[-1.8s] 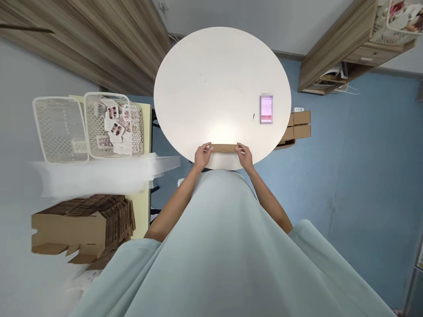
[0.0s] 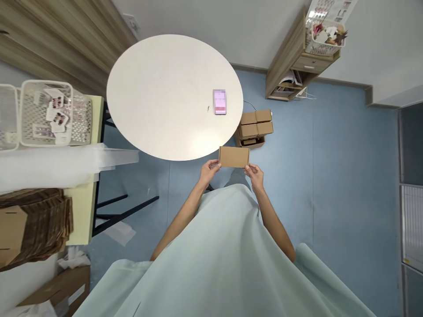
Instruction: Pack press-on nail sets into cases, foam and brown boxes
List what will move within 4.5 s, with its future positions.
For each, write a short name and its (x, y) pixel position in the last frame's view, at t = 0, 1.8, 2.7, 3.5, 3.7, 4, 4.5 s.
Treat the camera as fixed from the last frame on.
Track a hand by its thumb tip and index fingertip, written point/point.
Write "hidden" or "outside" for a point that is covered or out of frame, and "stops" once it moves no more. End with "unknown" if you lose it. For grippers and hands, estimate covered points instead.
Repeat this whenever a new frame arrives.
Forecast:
small brown cardboard box: (234, 157) (264, 124) (262, 128) stops
left hand: (222, 163)/(219, 161) (258, 123)/(254, 121) (201, 139)/(202, 136) (13, 170)/(43, 166) outside/(25, 162) (10, 146)/(25, 143) (41, 136)/(33, 133)
right hand: (246, 165)/(248, 165) (271, 116)/(271, 119) (231, 123)/(231, 125) (36, 136)/(63, 140) (5, 131)/(39, 136) outside/(19, 123) outside/(4, 125)

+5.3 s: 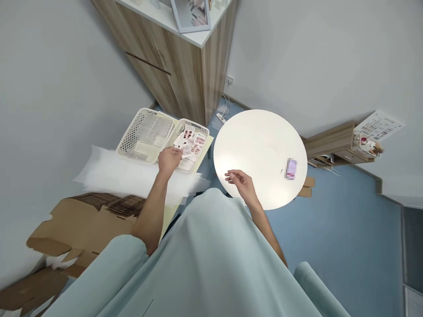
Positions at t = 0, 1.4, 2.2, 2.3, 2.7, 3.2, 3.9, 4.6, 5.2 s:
press-on nail card: (178, 151) (262, 174) (250, 172) (249, 173) (247, 172) (249, 172) (253, 179) (252, 182) (256, 175)
left hand: (183, 151)/(182, 154) (269, 178)/(258, 162) (249, 174)/(249, 161) (249, 176)/(252, 164) (251, 177)/(245, 162) (248, 173)/(241, 164) (250, 175)/(247, 173) (251, 178)/(249, 178) (254, 175)/(245, 174)
right hand: (230, 174)/(227, 173) (264, 185)/(262, 186) (258, 179)/(255, 185) (256, 179)/(253, 185) (247, 180)/(246, 182) (256, 179)/(254, 183) (264, 179)/(254, 182) (258, 184)/(251, 177) (254, 184)/(261, 162)

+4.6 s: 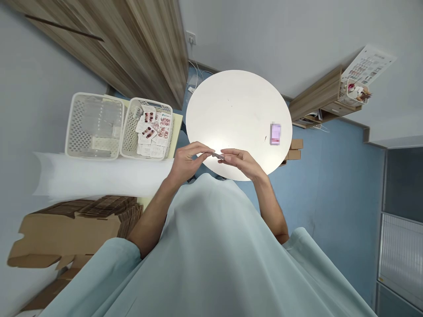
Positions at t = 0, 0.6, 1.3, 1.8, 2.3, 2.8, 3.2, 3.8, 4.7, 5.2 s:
press-on nail card: (219, 156) (219, 149) (217, 149) (216, 147) (209, 155) (209, 156) (212, 156) hidden hidden (200, 151)
clear plastic hinged case: hidden hidden hidden hidden hidden hidden hidden hidden (91, 133) (174, 142)
left hand: (214, 152)/(215, 152) (219, 148)/(213, 149) (220, 144)/(219, 146) (218, 144)/(213, 145) (205, 149)/(204, 150) (194, 157)/(195, 153) (167, 157)/(168, 152) (109, 149)/(98, 145) (116, 138)/(92, 121) (186, 157)/(160, 121)
right hand: (224, 157)/(220, 151) (223, 158)/(224, 132) (223, 158)/(239, 123) (224, 159)/(239, 125) (208, 157)/(204, 135) (205, 158)/(202, 141) (196, 154)/(195, 134) (159, 158)/(155, 134) (151, 158)/(153, 134) (181, 141)/(186, 128)

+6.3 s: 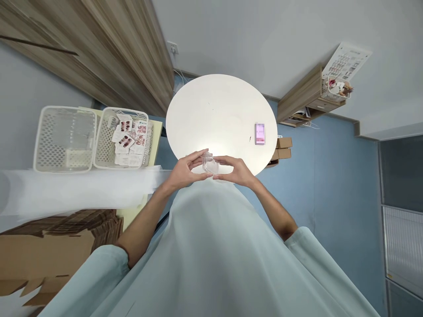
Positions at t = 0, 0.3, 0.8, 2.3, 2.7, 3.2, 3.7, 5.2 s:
press-on nail card: (188, 157) (188, 157) hidden (202, 159) (220, 150) (217, 155) (220, 160) (188, 159)
clear plastic hinged case: (211, 165) (211, 170) (208, 159) (147, 172) (188, 156) (213, 151) (220, 153) (182, 159)
left hand: (215, 176)/(211, 149) (211, 182)/(210, 155) (203, 179)/(201, 150) (140, 178)/(140, 166) (184, 158)/(184, 150) (207, 150)/(210, 144) (215, 152)/(217, 145) (173, 152)/(181, 147)
right hand: (212, 180)/(210, 158) (215, 183)/(211, 164) (214, 147)/(211, 154) (199, 158)/(199, 156) (215, 148)/(221, 145) (220, 152)/(223, 147) (219, 160)/(222, 155) (186, 168)/(190, 165)

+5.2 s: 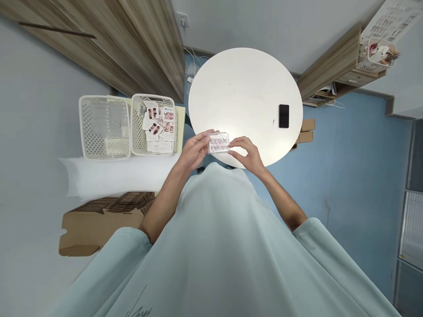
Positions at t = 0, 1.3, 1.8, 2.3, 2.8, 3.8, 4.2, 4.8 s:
white foam sheet: hidden hidden hidden hidden (135, 174) (145, 171) (131, 175) (230, 132)
left hand: (212, 136)/(215, 131) (212, 141)/(206, 137) (210, 148)/(208, 144) (207, 149)/(206, 144) (156, 173)/(155, 167) (134, 194)/(135, 187) (117, 178)/(112, 171) (211, 126)/(211, 128)
right hand: (227, 151)/(228, 148) (217, 139)/(224, 137) unknown

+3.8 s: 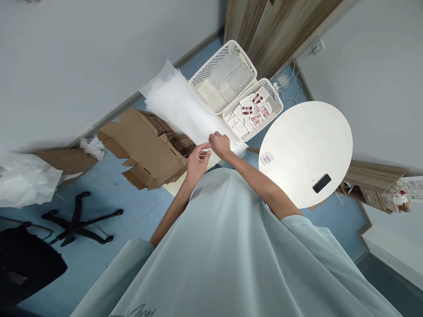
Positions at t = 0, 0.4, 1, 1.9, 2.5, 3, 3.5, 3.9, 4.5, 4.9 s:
press-on nail card: (266, 158) (266, 158) (266, 158) (266, 158) (266, 158) (269, 156) (271, 165) (273, 168) (287, 179) (285, 178)
clear plastic hinged case: (266, 158) (266, 158) (266, 158) (266, 158) (266, 158) (269, 156) (271, 165) (273, 168) (287, 179) (285, 178)
white foam sheet: (215, 134) (236, 143) (319, 180) (294, 168) (290, 167) (290, 167) (290, 167) (290, 167) (292, 165) (295, 167)
left hand: (210, 150)/(211, 144) (228, 138)/(223, 126) (308, 163)/(296, 158) (289, 172)/(288, 168) (285, 170)/(284, 166) (272, 166)/(273, 154) (270, 166)/(273, 160) (270, 171)/(275, 166) (282, 183)/(287, 174) (280, 183)/(286, 176)
right hand: (210, 139)/(209, 142) (255, 138)/(253, 141) (338, 196)/(331, 194) (293, 189)/(292, 190) (321, 177)/(317, 178) (300, 185)/(299, 183) (290, 188)/(293, 187) (291, 189)/(294, 188) (291, 192)/(290, 193) (294, 192)/(291, 192)

